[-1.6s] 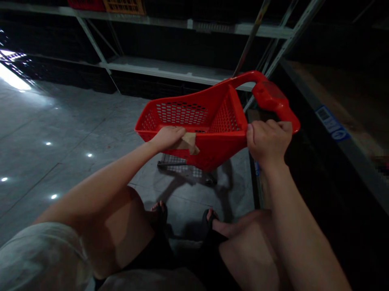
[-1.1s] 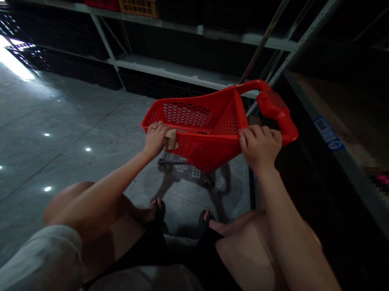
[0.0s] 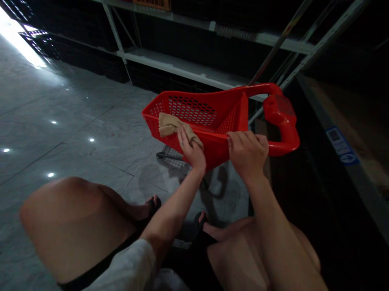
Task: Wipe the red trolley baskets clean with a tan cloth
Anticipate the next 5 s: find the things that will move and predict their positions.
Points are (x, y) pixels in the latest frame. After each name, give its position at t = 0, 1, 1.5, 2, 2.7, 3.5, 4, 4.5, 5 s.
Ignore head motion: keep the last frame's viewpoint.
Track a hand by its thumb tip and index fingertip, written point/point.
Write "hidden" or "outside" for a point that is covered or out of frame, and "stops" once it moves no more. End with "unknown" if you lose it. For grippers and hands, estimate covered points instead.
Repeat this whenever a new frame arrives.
red shopping trolley: (211, 124) (216, 127) (215, 127) (214, 128) (218, 131) (224, 142) (227, 145) (227, 144) (226, 141)
tan cloth: (176, 129) (213, 162) (203, 149) (184, 143) (158, 135) (177, 161) (171, 152) (172, 151) (188, 154)
left hand: (190, 143)/(183, 126) (214, 169)/(221, 165) (204, 152)/(208, 148) unknown
right hand: (228, 137)/(226, 134) (254, 141)/(247, 137) (218, 136)/(219, 138) (218, 136)/(220, 140) (202, 142)/(202, 144) (216, 153)/(212, 148) (218, 156)/(215, 151) (210, 159)/(212, 156) (210, 158)/(206, 147)

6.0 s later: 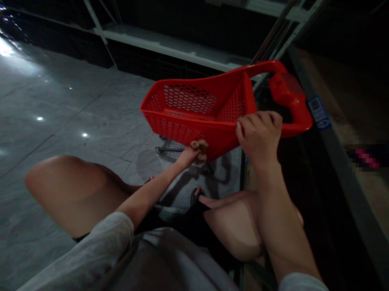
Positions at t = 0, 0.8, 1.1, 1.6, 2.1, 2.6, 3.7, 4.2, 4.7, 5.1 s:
red shopping trolley: (210, 113) (210, 112) (210, 111) (212, 112) (212, 114) (210, 105) (198, 100) (190, 95) (196, 99) (196, 98)
tan cloth: (200, 150) (200, 136) (212, 120) (167, 128) (175, 132) (197, 146) (179, 147) (191, 138) (197, 159) (203, 153)
left hand: (200, 154)/(203, 155) (195, 143)/(200, 142) (208, 128)/(214, 115) (162, 122)/(163, 120) (166, 125)/(168, 124) (189, 142)/(191, 142) (174, 137)/(173, 138) (188, 130)/(192, 119) (175, 137)/(180, 136) (179, 137)/(182, 135)
right hand: (239, 125)/(235, 122) (240, 127)/(235, 123) (243, 124)/(237, 120) (213, 122)/(214, 120) (197, 130)/(193, 124) (215, 119)/(213, 124) (208, 128)/(205, 132) (195, 133)/(195, 122) (198, 156)/(200, 152) (202, 156)/(205, 148)

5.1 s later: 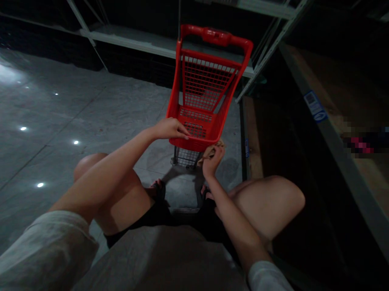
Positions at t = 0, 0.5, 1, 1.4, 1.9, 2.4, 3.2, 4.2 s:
red shopping trolley: (202, 99) (199, 99) (195, 96) (190, 95) (187, 95) (188, 94) (189, 97) (184, 96)
tan cloth: (210, 152) (220, 149) (212, 142) (203, 143) (196, 152) (196, 152) (211, 145) (209, 148)
left hand: (187, 138)/(189, 136) (197, 140)/(200, 137) (184, 134)/(185, 135) (184, 133)/(186, 134) (188, 134)/(192, 136) (189, 133)/(190, 136) (193, 123)/(199, 121) (204, 124)/(202, 123)
right hand: (208, 155)/(212, 147) (210, 153)/(214, 146) (206, 149)/(206, 140) (209, 143)/(209, 139) (197, 151)/(195, 147) (192, 145)/(195, 146) (203, 147)/(212, 141) (207, 149)/(209, 144)

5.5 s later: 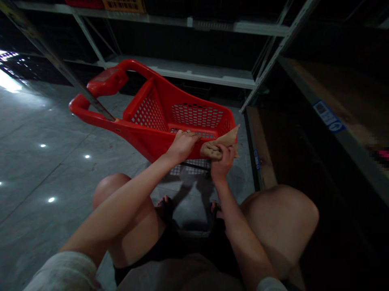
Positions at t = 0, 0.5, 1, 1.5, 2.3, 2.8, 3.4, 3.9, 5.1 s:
tan cloth: (220, 145) (215, 148) (202, 154) (201, 161) (205, 155) (202, 158) (203, 161) hidden (201, 162)
left hand: (196, 140)/(201, 140) (184, 133)/(181, 134) (189, 136)/(181, 137) (189, 139)/(181, 139) (172, 135)/(169, 133) (175, 133)/(169, 134) (184, 140)/(178, 142) (187, 140)/(182, 142) (188, 141)/(183, 142)
right hand: (214, 154)/(215, 146) (211, 152)/(220, 143) (195, 163)/(202, 148) (199, 161)/(199, 157) (206, 156)/(205, 151) (196, 157)/(196, 153) (198, 164)/(199, 160) unknown

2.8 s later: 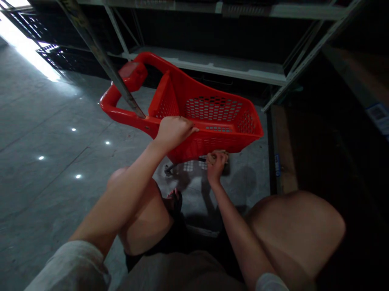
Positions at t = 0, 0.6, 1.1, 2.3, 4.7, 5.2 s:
tan cloth: (218, 157) (217, 160) hidden (216, 161) (192, 128) (184, 153)
left hand: (194, 128)/(187, 129) (203, 136)/(196, 138) (206, 137)/(200, 138) (207, 138)/(201, 139) (157, 108)/(151, 104) (155, 108)/(150, 103)

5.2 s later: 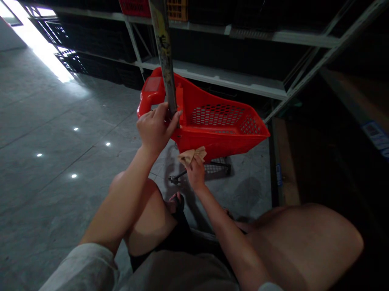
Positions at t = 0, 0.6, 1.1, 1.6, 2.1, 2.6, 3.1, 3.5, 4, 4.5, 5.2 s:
red shopping trolley: (204, 123) (204, 126) (215, 131) (221, 132) (217, 134) (220, 136) (219, 136) (215, 139) (212, 138) (210, 140) (214, 138)
tan cloth: (193, 156) (223, 159) (196, 135) (189, 98) (176, 7) (194, 132) (199, 139) (219, 145) (261, 162) (259, 177) (248, 190)
left hand: (178, 113)/(172, 108) (171, 112)/(166, 113) (173, 115)/(178, 115) (185, 124)/(188, 121) (186, 120)/(188, 116) (174, 117)/(181, 114) (160, 109)/(172, 110) (163, 108)/(169, 113) (226, 154)/(227, 148) (219, 152)/(208, 156) (227, 175)/(214, 177)
right hand: (189, 164)/(184, 158) (218, 157)/(214, 157) (196, 140)/(189, 127) (197, 106)/(197, 58) outside (195, 137)/(185, 127) (205, 143)/(194, 134) (219, 150)/(208, 140) (261, 168)/(251, 156) (249, 181)/(241, 170) (250, 203)/(236, 192)

